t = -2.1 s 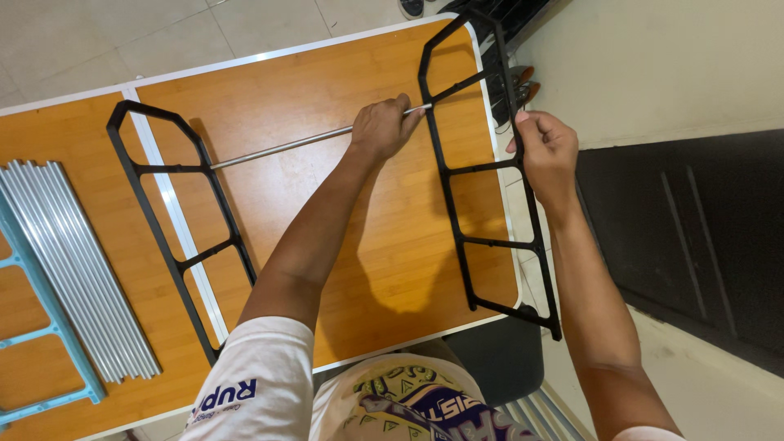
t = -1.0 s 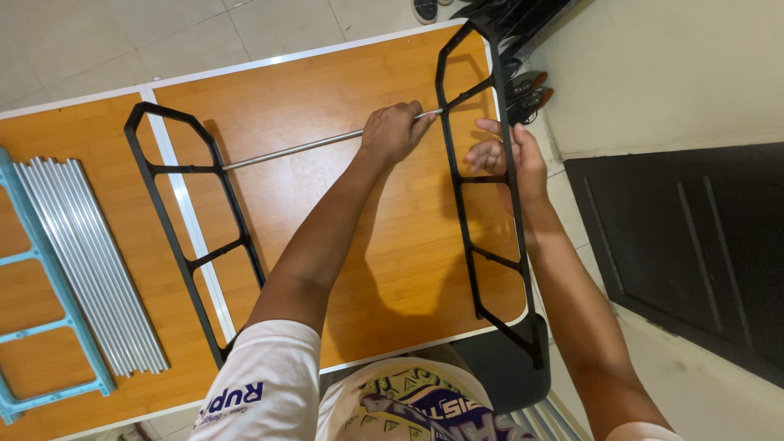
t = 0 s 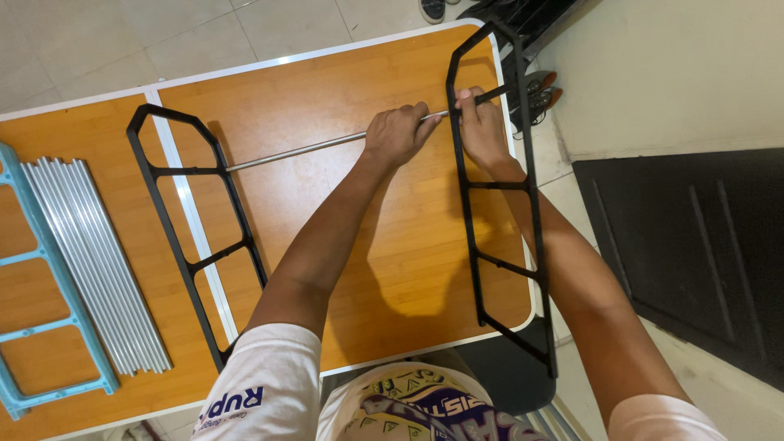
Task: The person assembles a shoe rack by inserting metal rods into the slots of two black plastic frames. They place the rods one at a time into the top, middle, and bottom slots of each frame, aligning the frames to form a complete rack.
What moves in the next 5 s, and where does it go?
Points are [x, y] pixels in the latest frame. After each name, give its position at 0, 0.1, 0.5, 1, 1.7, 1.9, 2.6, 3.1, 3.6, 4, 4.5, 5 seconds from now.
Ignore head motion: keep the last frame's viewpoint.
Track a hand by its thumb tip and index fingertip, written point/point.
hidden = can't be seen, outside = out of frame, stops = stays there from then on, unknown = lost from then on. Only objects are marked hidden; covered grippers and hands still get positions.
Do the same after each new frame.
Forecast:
black plastic ladder-shaped side frame: [196, 228] [196, 228] [196, 228] [196, 228] [196, 228] [196, 228] [196, 228] [196, 228] [196, 228] [196, 228] [196, 228] [237, 273]
black plastic ladder-shaped side frame: [501, 194] [501, 194] [500, 194] [493, 199] [480, 201] [475, 202] [485, 201] [479, 199] [480, 195] [488, 193] [476, 199] [479, 206]
left hand: [439, 118]/[421, 121] [439, 117]/[420, 123] [441, 117]/[423, 123] [441, 120]/[422, 126] [440, 119]/[422, 126] [439, 118]/[422, 126] [441, 117]/[419, 126] [440, 118]/[420, 125] [434, 121]/[424, 120] [417, 118]/[409, 107] [199, 187]/[160, 165] [212, 256]/[205, 231]
right hand: [466, 89]/[455, 105] [468, 86]/[453, 98] [466, 90]/[451, 97] [456, 95]/[452, 88] [450, 99]/[445, 93] [447, 94]/[441, 90] [447, 113]/[445, 121] [446, 115]/[445, 130] [446, 108]/[446, 119] [452, 123]/[457, 108] [520, 138]/[487, 142] [489, 159]/[477, 150]

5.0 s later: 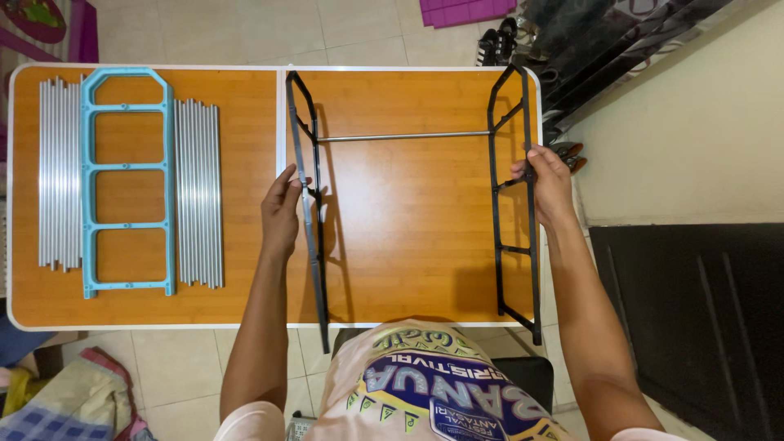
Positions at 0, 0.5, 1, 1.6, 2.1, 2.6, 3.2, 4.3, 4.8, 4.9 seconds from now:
black plastic ladder-shaped side frame: [310, 202] [321, 193] [324, 190] [316, 189] [308, 201] stops
silver metal rod: hidden hidden hidden hidden hidden hidden hidden [235, 189] [209, 177] [213, 170]
left hand: [298, 180]/[295, 164] [322, 161]/[316, 141] [327, 156]/[318, 135] [297, 165]/[288, 149] [261, 203]/[238, 187] [231, 267]/[187, 261] [240, 257]/[227, 252] [239, 256]/[237, 261] [195, 243]/[202, 254] [189, 240]/[194, 252]
right hand: [531, 151]/[522, 146] [546, 150]/[538, 140] [551, 150]/[542, 140] [557, 144]/[563, 132] [446, 140]/[458, 109] [258, 165]/[244, 140] [241, 158]/[231, 160] [243, 182]/[239, 176] [224, 159]/[226, 156] [229, 159]/[233, 152]

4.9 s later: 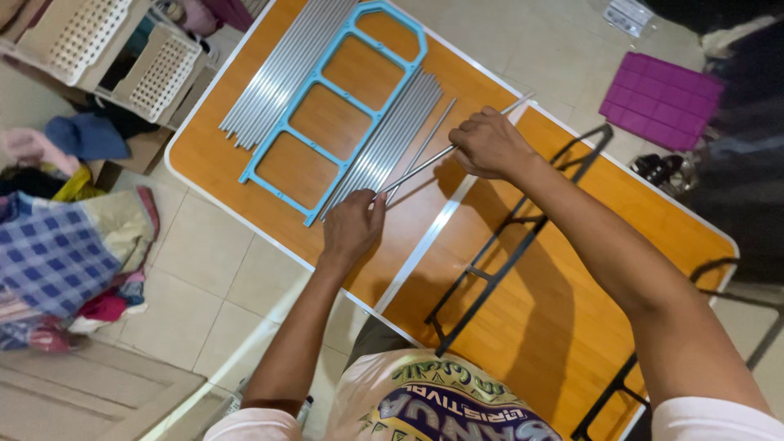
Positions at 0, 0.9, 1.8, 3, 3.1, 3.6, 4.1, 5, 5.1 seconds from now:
black plastic ladder-shaped side frame: [512, 239] [512, 239] [512, 239] [479, 238] [482, 240] stops
silver metal rod: [443, 152] [631, 312] [652, 323] [652, 290] [649, 285] [647, 267] [652, 266] [637, 257] [637, 257]
left hand: [383, 195]/[372, 206] [563, 280]/[517, 265] [576, 212]/[568, 187] [544, 141]/[541, 145] [565, 153]/[552, 152] [569, 151]/[547, 170] [569, 150]/[544, 173] [566, 149]/[547, 175] [563, 147]/[544, 172]
right hand: [459, 150]/[467, 147] [605, 307]/[622, 314] [625, 303]/[626, 296] [624, 263]/[622, 258] [618, 259]/[616, 258] [605, 235]/[602, 231] [609, 233]/[608, 227] [597, 227]/[600, 232] [595, 226]/[600, 232]

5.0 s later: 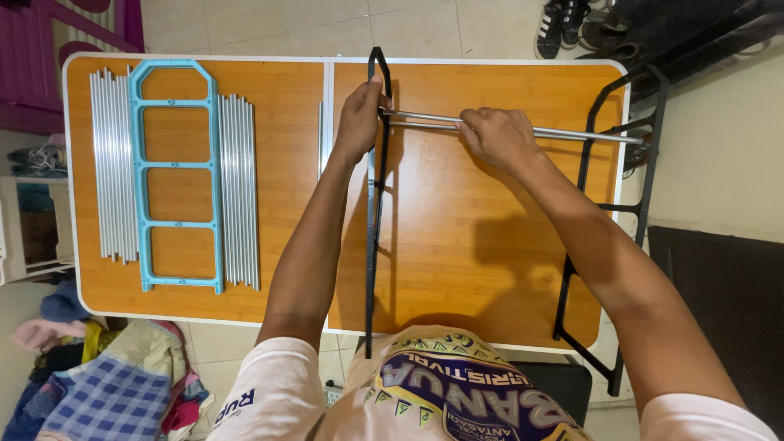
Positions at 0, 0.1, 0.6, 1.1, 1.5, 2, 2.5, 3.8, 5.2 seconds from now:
black plastic ladder-shaped side frame: [376, 200] [378, 200] [373, 200] [372, 200] [372, 199] [369, 201] [373, 203] [362, 169] [362, 169]
silver metal rod: [512, 127] [512, 127] [506, 123] [509, 118] [503, 116] [502, 120] [505, 123] [500, 125] [489, 119]
left hand: [377, 75]/[387, 106] [375, 74]/[383, 105] [367, 75]/[377, 106] [365, 73]/[370, 104] [361, 70]/[360, 103] [368, 73]/[373, 108] [380, 83]/[388, 105] [451, 135]/[436, 97] [573, 138]/[566, 124]
right hand: [458, 124]/[468, 125] [457, 124]/[468, 125] [452, 122]/[464, 123] [452, 117]/[463, 119] [449, 118]/[458, 120] [448, 121]/[462, 122] [472, 134]/[484, 121] [527, 149]/[549, 112] [655, 94]/[632, 118]

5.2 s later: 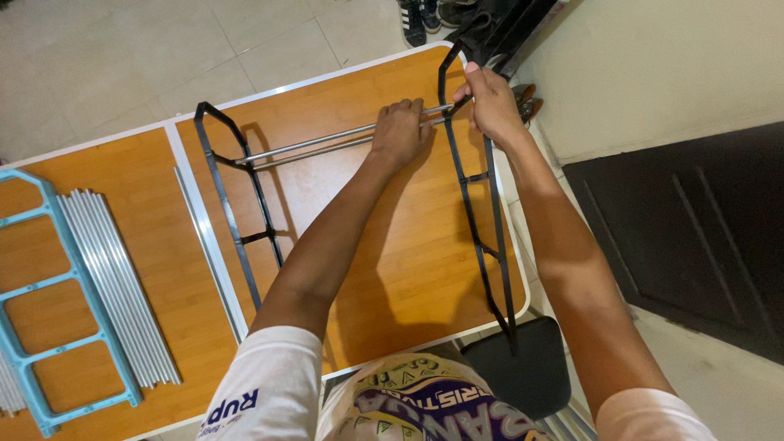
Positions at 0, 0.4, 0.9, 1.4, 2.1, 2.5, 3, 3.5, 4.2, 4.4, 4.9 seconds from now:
silver metal rod: [345, 134] [348, 135] [346, 137] [342, 137] [341, 136] [340, 135] [342, 136] [329, 141] stops
left hand: [429, 126]/[419, 114] [445, 109]/[432, 118] [449, 112]/[428, 126] [449, 110]/[428, 123] [447, 112]/[428, 123] [447, 110]/[426, 122] [442, 114]/[423, 112] [367, 142]/[347, 120] [233, 268]/[214, 243] [212, 288]/[188, 267] [170, 337]/[126, 338]
right hand: [475, 66]/[469, 92] [475, 69]/[467, 88] [481, 65]/[474, 90] [472, 61]/[460, 85] [468, 63]/[454, 87] [463, 65]/[453, 94] [469, 66]/[459, 88] [502, 72]/[493, 68] [454, 164]/[433, 148] [406, 166]/[386, 152] [178, 187]/[172, 163]

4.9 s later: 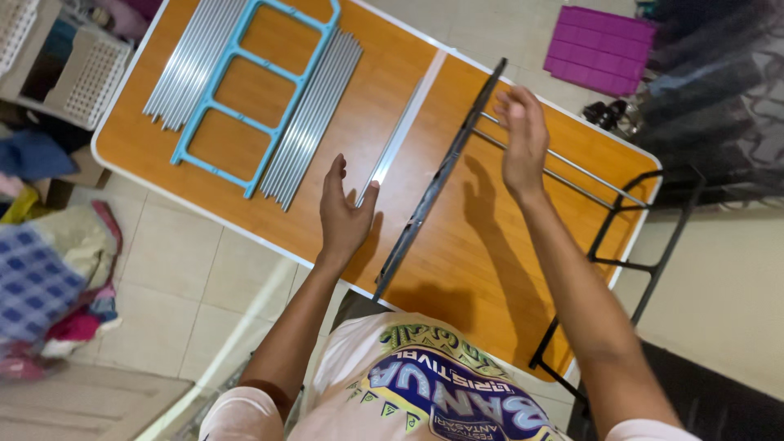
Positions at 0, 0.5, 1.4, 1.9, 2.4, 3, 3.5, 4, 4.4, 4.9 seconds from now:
black plastic ladder-shaped side frame: [439, 184] [439, 184] [439, 184] [439, 184] [439, 184] [439, 184] [439, 184] [439, 184] [422, 190] [416, 190]
silver metal rod: [388, 145] [388, 145] [385, 148] [379, 133] [449, 157] [545, 247] [573, 263] [595, 240] [589, 224] [594, 203]
left hand: [374, 186]/[341, 158] [365, 210]/[328, 183] [349, 200]/[345, 204] [336, 180]/[328, 202] [384, 179]/[360, 195] [500, 232]/[462, 224] [530, 240]/[492, 226] [529, 165]/[516, 145] [484, 120]/[460, 84] [467, 112]/[464, 112]
right hand: [520, 107]/[513, 89] [403, 111]/[400, 81] [406, 126]/[398, 127] [400, 119]/[415, 113] [459, 166]/[488, 154] [530, 248]/[538, 241] [556, 255]/[558, 246] [575, 227]/[578, 226] [584, 221]/[585, 219] [589, 195]/[589, 195]

